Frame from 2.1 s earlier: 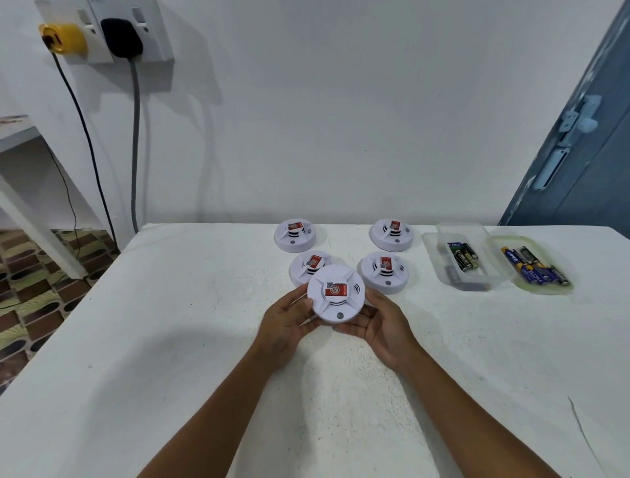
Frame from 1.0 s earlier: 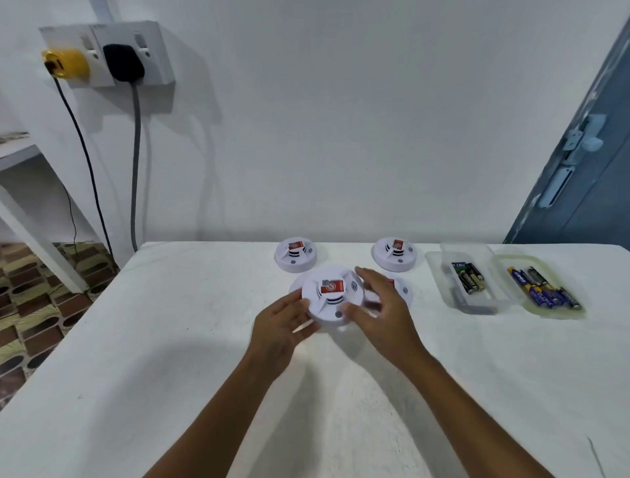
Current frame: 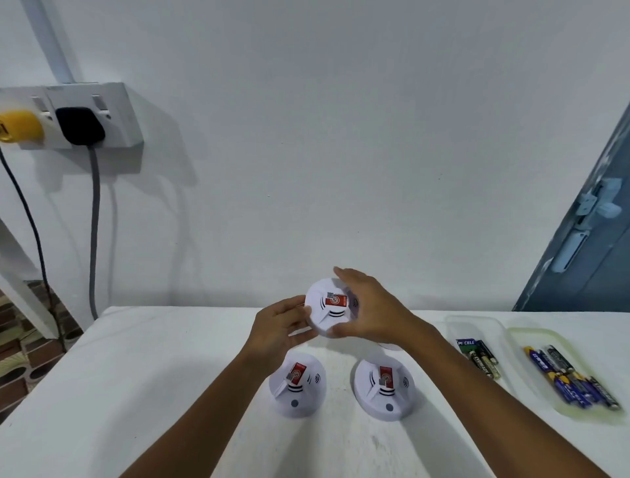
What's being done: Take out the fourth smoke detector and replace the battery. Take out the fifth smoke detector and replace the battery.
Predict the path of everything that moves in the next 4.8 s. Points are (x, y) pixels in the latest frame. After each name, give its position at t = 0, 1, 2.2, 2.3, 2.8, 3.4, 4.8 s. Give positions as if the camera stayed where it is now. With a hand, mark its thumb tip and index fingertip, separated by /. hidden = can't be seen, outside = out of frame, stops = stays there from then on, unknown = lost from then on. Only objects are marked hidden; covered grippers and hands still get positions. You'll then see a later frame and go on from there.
white round smoke detector: (331, 306) (331, 328) (336, 327) stops
white round smoke detector: (396, 325) (396, 325) (400, 326) (403, 327) (445, 298) (475, 319) (453, 359)
white mounting plate: hidden hidden hidden hidden (464, 298) (498, 316) (476, 358)
left hand: (308, 310)/(313, 301) (295, 340)/(287, 303) (417, 334)/(403, 308) (416, 340)/(406, 306) (452, 270)/(461, 272) (500, 298)/(493, 286) (449, 329)/(457, 324)
right hand: (328, 331)/(334, 268) (331, 348)/(332, 319) (435, 320)/(433, 299) (450, 319)/(444, 298) (476, 307)/(471, 284) (495, 337)/(495, 302) (490, 384)/(469, 332)

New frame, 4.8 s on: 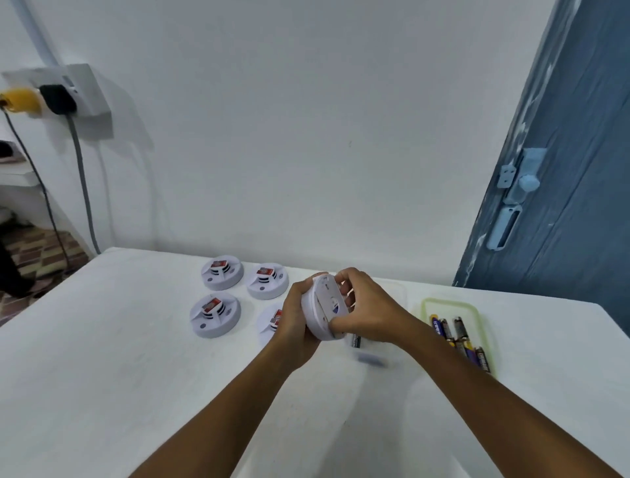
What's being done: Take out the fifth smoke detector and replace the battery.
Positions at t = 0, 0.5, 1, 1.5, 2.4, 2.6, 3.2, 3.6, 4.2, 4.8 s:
white round smoke detector: (322, 307) (264, 371) (243, 391) (242, 396) (241, 395) (237, 396) (236, 391) (238, 389) stops
white mounting plate: (332, 306) (273, 365) (252, 386) (250, 389) (250, 389) (245, 388) (244, 383) (246, 381) (249, 376) (241, 377)
left hand: (312, 279)/(332, 278) (253, 341)/(281, 338) (228, 365)/(266, 360) (235, 363)/(264, 364) (232, 361)/(261, 370) (229, 363)/(257, 375) (239, 371)/(255, 359) (236, 361)/(254, 362) (233, 357)/(261, 350) (228, 355)/(259, 350)
right hand: (327, 325)/(331, 283) (265, 394)/(273, 339) (243, 424)/(262, 366) (237, 432)/(256, 365) (228, 426)/(252, 369) (229, 421)/(248, 373) (232, 419)/(247, 363) (228, 415)/(248, 363) (222, 412)/(253, 348) (235, 384)/(246, 366)

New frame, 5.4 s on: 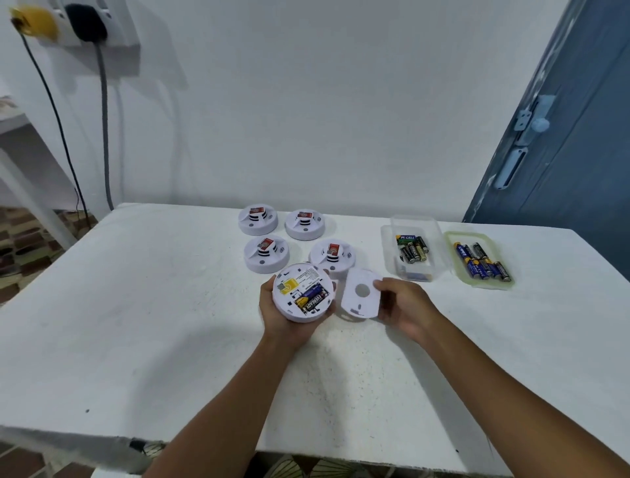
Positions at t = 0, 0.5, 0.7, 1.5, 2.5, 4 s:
white round smoke detector: (303, 293) (286, 289) (297, 286) (465, 219) (476, 218) (473, 209)
white mounting plate: (361, 293) (347, 323) (348, 314) stops
black AA battery: (314, 302) (298, 298) (308, 296) (475, 230) (496, 225) hidden
blue and yellow AA battery: (309, 295) (292, 291) (303, 289) (471, 223) (485, 222) (481, 214)
left hand: (285, 274)/(313, 267) (264, 270)/(298, 263) (277, 264)/(307, 261) (448, 199)/(474, 198) (461, 200)/(484, 197) (462, 191)/(483, 195)
right hand: (371, 287)/(368, 285) (356, 313)/(366, 311) (362, 305)/(367, 311) (505, 222)/(506, 217) (492, 230)/(502, 221) (479, 216)/(476, 205)

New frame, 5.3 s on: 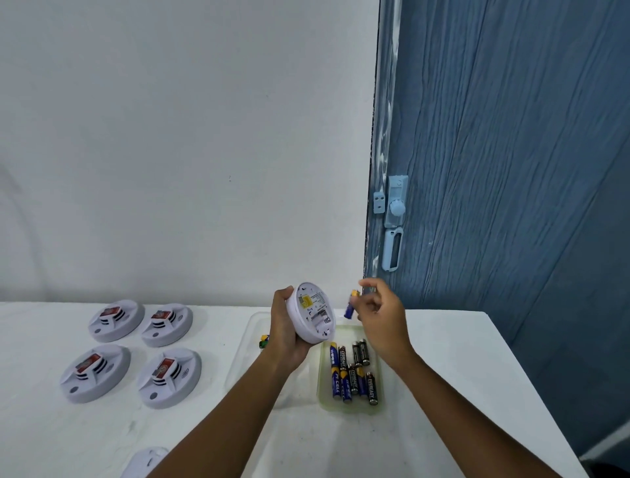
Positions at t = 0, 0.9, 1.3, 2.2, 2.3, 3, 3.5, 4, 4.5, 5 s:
white round smoke detector: (311, 312) (272, 315) (207, 323) (197, 319) (200, 318) (196, 317) (196, 318) (202, 322) (209, 322) (200, 318)
blue and yellow AA battery: (351, 304) (334, 358) hidden hidden hidden (332, 357) stops
black and silver AA battery: (249, 380) (249, 380) (249, 380) (229, 320) (221, 322) (207, 330) (206, 333) (212, 336) (220, 334) (211, 329)
black and silver AA battery: (265, 365) (265, 365) (265, 365) (265, 365) (265, 365) (265, 365) (265, 365) (265, 365) (258, 346) (250, 325)
left hand: (295, 290)/(318, 293) (256, 291)/(280, 294) (185, 302)/(214, 297) (178, 296)/(209, 295) (182, 295)/(213, 294) (175, 293)/(207, 287) (174, 294)/(209, 287) (180, 300)/(213, 292) (188, 299)/(217, 295) (178, 297)/(211, 292)
right hand: (351, 298)/(354, 288) (327, 335)/(326, 326) (271, 339)/(261, 339) (232, 311)/(243, 306) (225, 313)/(238, 308) (229, 321)/(219, 313) (233, 349)/(220, 321) (289, 329)/(272, 318) (262, 357)/(261, 350) (250, 323)/(251, 313)

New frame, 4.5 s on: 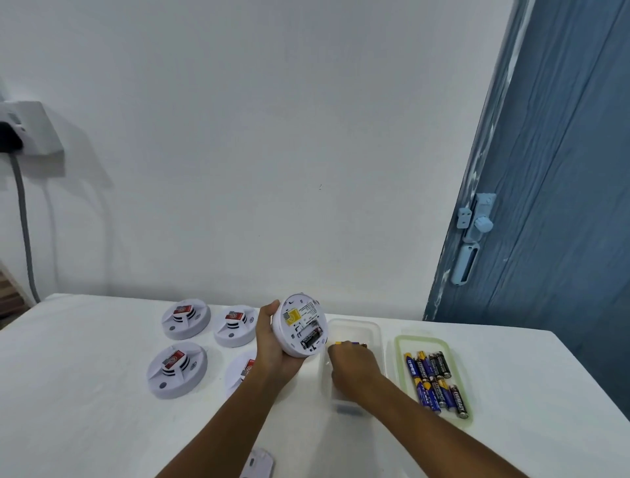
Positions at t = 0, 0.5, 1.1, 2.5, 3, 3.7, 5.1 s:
white round smoke detector: (300, 325) (294, 321) (302, 317) (315, 315) (249, 371) (155, 457) (158, 459)
white mounting plate: (259, 464) (259, 464) (259, 464) (259, 464) (259, 464) outside (136, 472)
black and silver AA battery: (312, 337) (306, 332) (314, 331) (326, 330) (266, 384) outside hidden
black and silver AA battery: (343, 352) (340, 330) (316, 322) (320, 322) (260, 373) (166, 463) hidden
left hand: (280, 301)/(306, 298) (275, 299)/(301, 296) (290, 294)/(318, 298) (294, 292)/(327, 290) (223, 350)/(262, 335) (133, 430)/(176, 418) (138, 424)/(171, 430)
right hand: (344, 363)/(339, 356) (341, 329)/(340, 319) (315, 331)/(319, 324) (324, 311)/(327, 307) (277, 355)/(275, 359) outside/(256, 450) outside/(170, 439)

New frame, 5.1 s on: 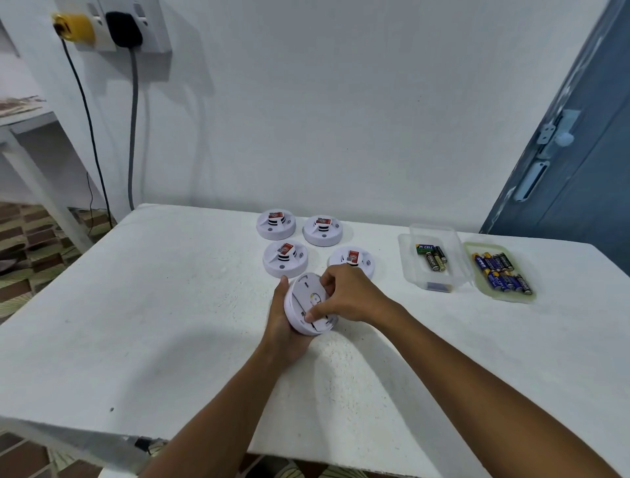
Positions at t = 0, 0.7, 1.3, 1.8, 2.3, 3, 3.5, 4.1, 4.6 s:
white round smoke detector: (309, 305) (305, 304) (298, 305) (297, 304) (298, 306) (312, 312) (316, 317) (308, 312) (305, 311)
white mounting plate: (314, 301) (309, 300) (304, 298) (303, 299) (303, 301) (317, 309) (323, 313) (313, 311) (310, 309)
left hand: (289, 281)/(315, 286) (287, 279)/(311, 282) (285, 280)/(309, 280) (284, 282)/(314, 283) (290, 279)/(313, 284) (297, 277)/(331, 286) (306, 293)/(338, 296) (290, 281)/(326, 283) (291, 283)/(322, 283)
right hand: (304, 317)/(320, 289) (299, 319)/(306, 274) (298, 304)/(295, 281) (296, 306)/(297, 284) (291, 303)/(299, 282) (305, 314)/(321, 291) (311, 323)/(325, 295) (334, 300)/(327, 290) (318, 321)/(321, 289)

